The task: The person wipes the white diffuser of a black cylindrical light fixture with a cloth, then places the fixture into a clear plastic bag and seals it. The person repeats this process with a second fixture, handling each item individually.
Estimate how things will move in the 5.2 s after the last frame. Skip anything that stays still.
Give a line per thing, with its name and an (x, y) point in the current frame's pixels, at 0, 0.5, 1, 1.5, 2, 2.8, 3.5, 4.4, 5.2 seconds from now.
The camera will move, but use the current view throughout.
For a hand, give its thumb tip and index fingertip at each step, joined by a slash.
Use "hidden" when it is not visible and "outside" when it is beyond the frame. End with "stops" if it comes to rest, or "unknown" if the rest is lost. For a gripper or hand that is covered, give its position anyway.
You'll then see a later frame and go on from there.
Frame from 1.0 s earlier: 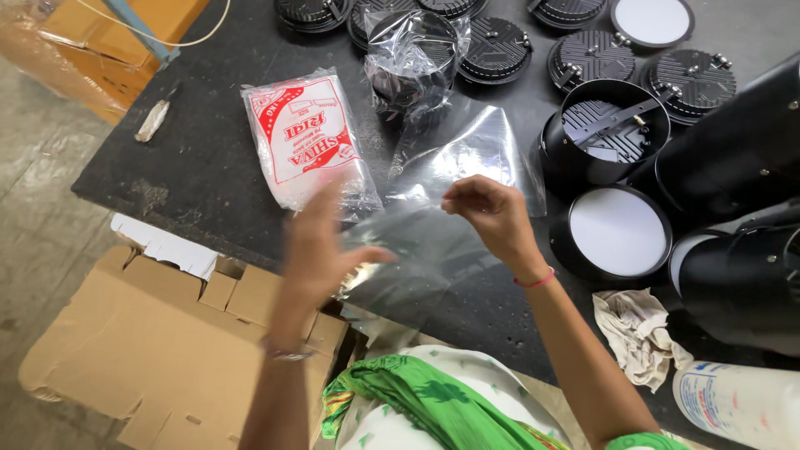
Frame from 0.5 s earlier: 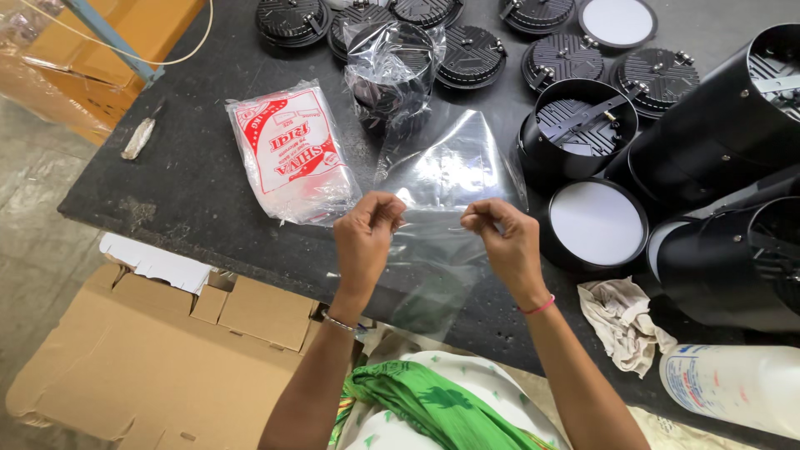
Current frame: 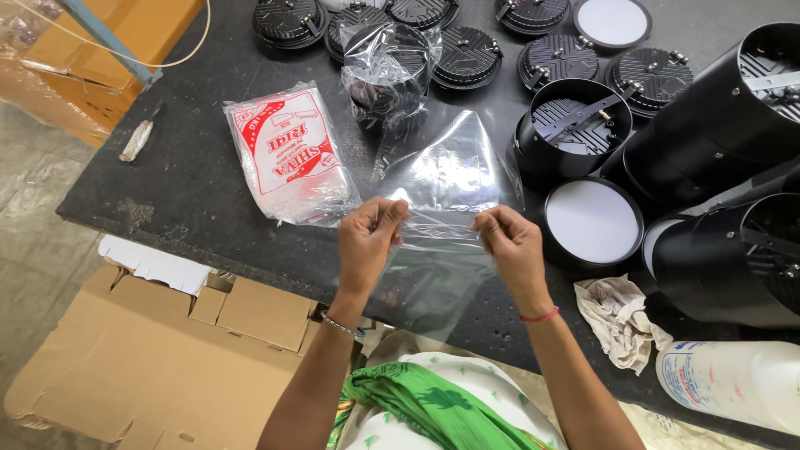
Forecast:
clear plastic bag: (431, 269) (408, 295) (381, 298) (403, 266) (412, 267) (383, 284) (432, 248) (416, 258) (416, 258)
black cylindrical light fixture with white diffuser: (590, 225) (590, 225) (590, 225) (590, 225) (590, 225) (590, 225) (590, 225) (591, 223) (554, 249)
crumpled white cloth: (619, 320) (619, 320) (619, 320) (619, 320) (619, 320) (619, 320) (619, 320) (609, 336) (518, 232)
left hand: (399, 204)/(403, 213) (403, 230)/(409, 251) (359, 204)/(357, 223) (427, 178)/(437, 178) (479, 280)/(469, 232) (482, 320)/(492, 304) (415, 257)/(431, 220) (537, 239)/(542, 236) (496, 272)/(504, 232)
right hand: (478, 214)/(471, 226) (461, 268)/(444, 247) (471, 311)/(464, 312) (475, 276)/(452, 285) (455, 314)/(445, 296) (394, 301)/(384, 258) (526, 264)/(530, 248) (617, 335)/(618, 324) (539, 268)/(535, 246)

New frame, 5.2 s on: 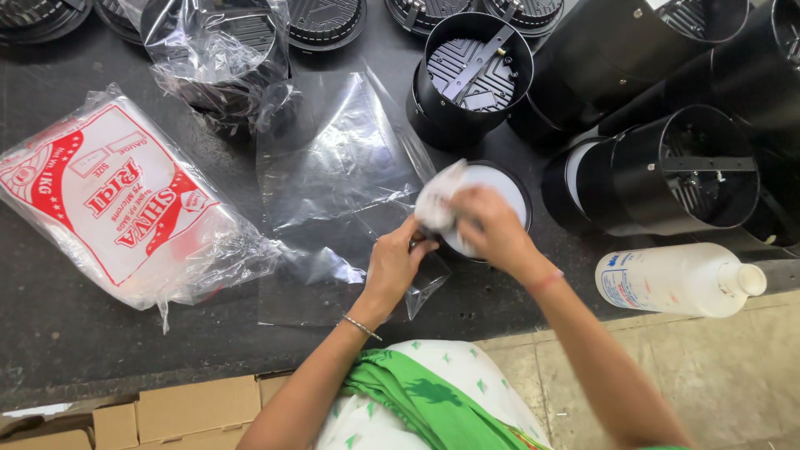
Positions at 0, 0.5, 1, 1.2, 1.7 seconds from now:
crumpled white cloth: (440, 200) (506, 219) (498, 194) (457, 232) (453, 247)
right hand: (470, 228)/(460, 208) (548, 220)/(531, 214) (500, 229)/(491, 196) (487, 259)/(461, 232) (475, 265)/(455, 252)

